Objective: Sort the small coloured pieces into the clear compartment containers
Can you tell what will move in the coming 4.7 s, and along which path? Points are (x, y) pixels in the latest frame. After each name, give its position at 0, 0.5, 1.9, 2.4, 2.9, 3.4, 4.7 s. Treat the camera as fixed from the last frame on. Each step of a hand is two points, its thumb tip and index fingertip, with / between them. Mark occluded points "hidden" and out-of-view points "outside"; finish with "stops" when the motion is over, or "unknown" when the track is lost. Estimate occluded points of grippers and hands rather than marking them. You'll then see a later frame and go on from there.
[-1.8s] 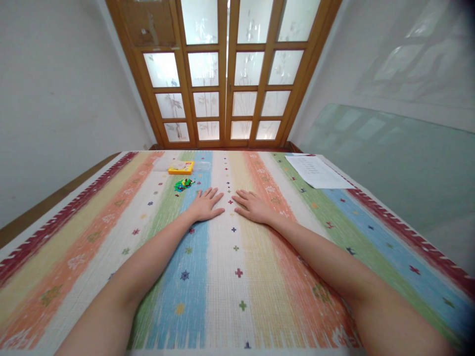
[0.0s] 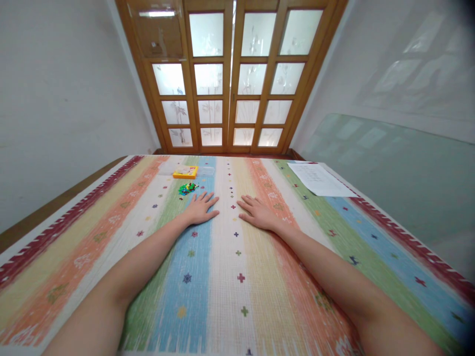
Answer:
pile of small coloured pieces: (188, 188) (188, 188) (188, 188) (196, 186) (211, 195) (229, 204) (232, 202)
left hand: (219, 212)/(219, 198) (218, 208)/(216, 194) (215, 199)/(214, 190) (203, 188)/(202, 181) (221, 198)/(223, 191) (232, 205)/(233, 195) (241, 207)/(242, 198)
right hand: (240, 215)/(237, 202) (240, 209)/(241, 197) (238, 202)/(238, 205) (240, 200)/(244, 207) (242, 197)/(247, 204) (250, 191)/(251, 199) (250, 191)/(250, 200)

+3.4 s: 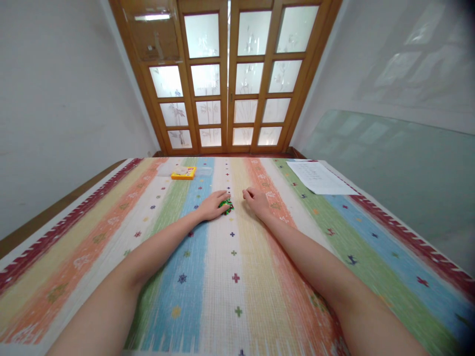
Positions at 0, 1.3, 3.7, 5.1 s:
yellow hinged plastic box: (183, 173) (183, 173) (211, 176) (228, 179)
clear plastic container: (204, 172) (204, 172) (228, 176) (250, 179)
clear plastic container: (165, 170) (165, 170) hidden (194, 179)
right hand: (245, 191)/(246, 199) (245, 191)/(245, 200) (231, 181)/(232, 172) (248, 188)/(248, 180)

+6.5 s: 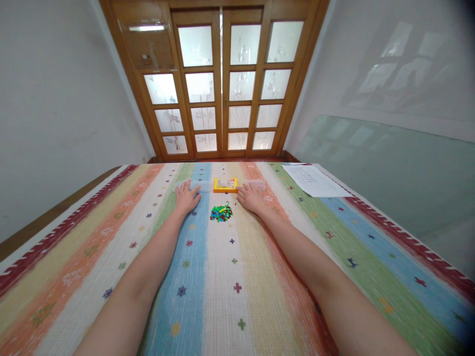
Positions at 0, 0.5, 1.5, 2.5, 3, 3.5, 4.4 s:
clear plastic container: hidden hidden hidden (207, 190) (214, 193) (218, 195) (213, 190)
left hand: (199, 195)/(199, 187) (197, 194)/(196, 185) (219, 200)/(220, 191) (207, 193)/(205, 186) (216, 195)/(213, 184) (216, 200)/(216, 187) (209, 198)/(209, 188)
right hand: (238, 197)/(237, 189) (236, 198)/(234, 189) (238, 195)/(237, 187) (213, 193)/(212, 187) (219, 196)/(218, 192) (227, 186)/(225, 185) (234, 190)/(229, 183)

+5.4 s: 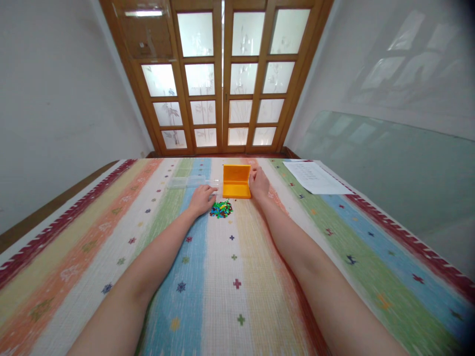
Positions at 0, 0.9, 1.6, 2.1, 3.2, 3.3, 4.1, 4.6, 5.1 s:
clear plastic container: (257, 181) (257, 181) (257, 181) (257, 181) (257, 181) (257, 181) (254, 181) (255, 182) (228, 185)
left hand: (215, 198)/(219, 192) (212, 196)/(215, 192) (214, 199)/(216, 192) (214, 200)/(218, 190) (211, 194)/(213, 189) (210, 194)/(212, 188) (210, 196)/(212, 187) (211, 194)/(215, 187) (220, 195)/(217, 178)
right hand: (254, 175)/(253, 170) (237, 195)/(233, 195) (234, 190)/(232, 191) (233, 191)/(231, 192) (232, 190)/(231, 191) (232, 189)/(231, 191) (253, 180)/(250, 176) (257, 185)/(258, 178) (234, 190)/(234, 181)

